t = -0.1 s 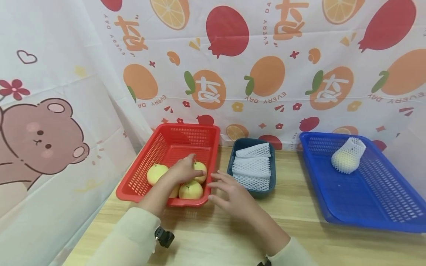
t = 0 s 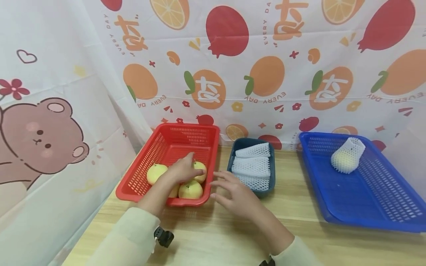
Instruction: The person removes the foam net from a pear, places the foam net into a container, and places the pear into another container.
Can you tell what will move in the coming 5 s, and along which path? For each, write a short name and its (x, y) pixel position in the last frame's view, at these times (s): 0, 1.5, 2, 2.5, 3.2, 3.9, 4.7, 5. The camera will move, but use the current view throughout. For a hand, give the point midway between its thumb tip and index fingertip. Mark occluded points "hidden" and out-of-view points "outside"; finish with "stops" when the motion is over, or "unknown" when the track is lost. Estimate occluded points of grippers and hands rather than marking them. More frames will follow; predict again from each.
yellow pear: (344, 161) hidden (342, 163) (340, 153) (280, 221) (254, 225) (252, 220) (252, 219)
white foam net: (348, 155) hidden (343, 157) (341, 146) (279, 212) (254, 217) (254, 210) (254, 204)
left hand: (188, 161) (320, 198) (320, 200) (313, 191) (274, 205) (244, 209) (243, 203) (244, 197)

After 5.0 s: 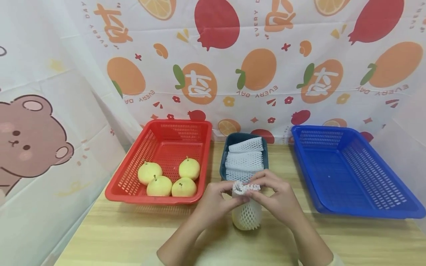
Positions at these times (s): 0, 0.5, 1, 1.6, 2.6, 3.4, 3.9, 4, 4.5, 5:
yellow pear: (246, 216) (245, 216) (245, 216) (245, 216) (245, 216) (245, 216) (245, 216) (244, 216) (245, 217) (255, 195)
white foam net: (247, 202) (243, 172) (243, 159) (247, 161) (244, 171) (247, 172) stops
left hand: (237, 195) (231, 169) (227, 162) (231, 166) (235, 178) (233, 178) (233, 177) (233, 178) (235, 178) (244, 177)
right hand: (237, 191) (228, 182) (237, 167) (240, 167) (239, 171) (244, 170) (238, 212) (237, 214) (236, 212) (246, 186)

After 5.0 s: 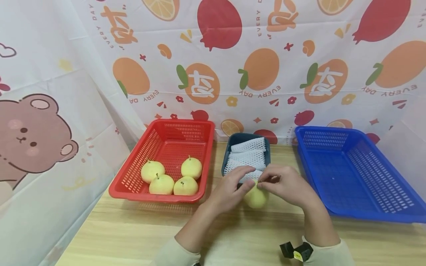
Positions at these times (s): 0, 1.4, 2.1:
yellow pear: (256, 195) (217, 166) (174, 151)
left hand: (245, 176) (210, 161) (166, 149)
right hand: (247, 185) (207, 168) (185, 185)

